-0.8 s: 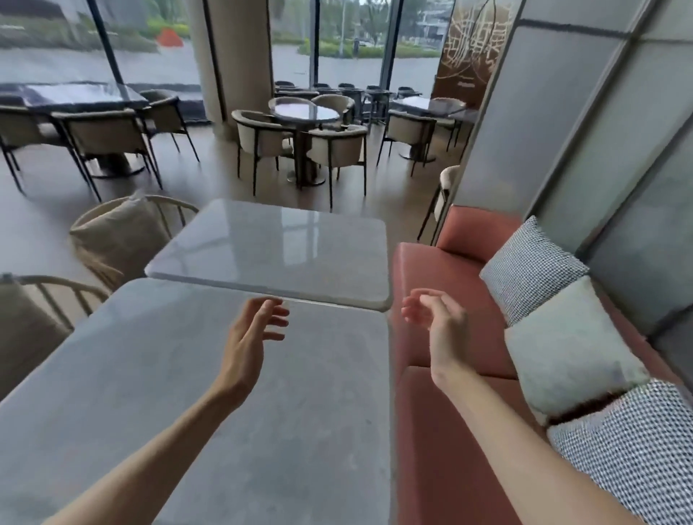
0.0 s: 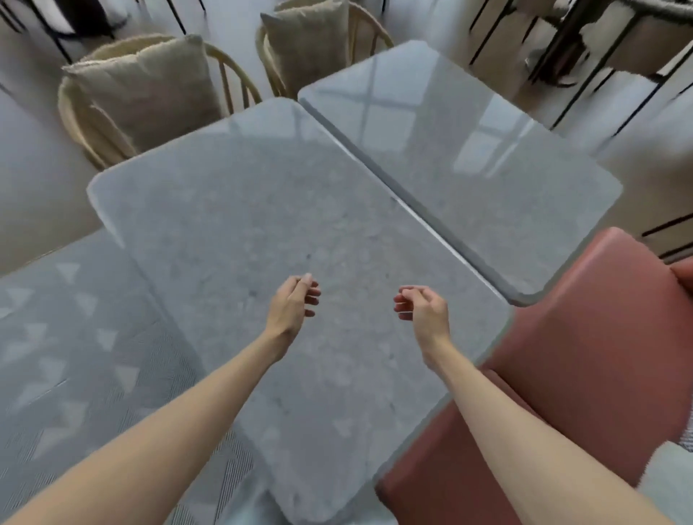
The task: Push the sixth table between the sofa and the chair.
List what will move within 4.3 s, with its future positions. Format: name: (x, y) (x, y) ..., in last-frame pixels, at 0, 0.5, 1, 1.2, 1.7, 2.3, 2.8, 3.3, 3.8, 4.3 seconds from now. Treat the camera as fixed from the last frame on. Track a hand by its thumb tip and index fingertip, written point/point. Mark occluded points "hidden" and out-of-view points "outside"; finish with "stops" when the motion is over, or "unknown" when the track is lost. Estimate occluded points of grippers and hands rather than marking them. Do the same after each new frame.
gray marble-top table: (292, 265) (292, 265) (307, 268) (299, 272) (305, 273) (307, 279) (319, 277) (319, 280) (317, 269) (317, 269)
left hand: (304, 279)/(314, 290) (299, 407)/(304, 410) (353, 496)/(374, 511) (366, 461)/(378, 457) (361, 448)/(373, 434) (359, 452)/(371, 438) (373, 454)/(383, 440) (377, 459)/(383, 445) (373, 448)/(360, 455) (312, 348)/(317, 349)
right hand: (406, 298)/(398, 295) (418, 385)/(414, 384) (449, 368)/(460, 394) (453, 361)/(444, 371) (461, 354)/(447, 365) (462, 351)/(445, 366) (474, 353)/(456, 366) (477, 355)/(458, 367) (476, 345)/(470, 347) (358, 329)/(353, 330)

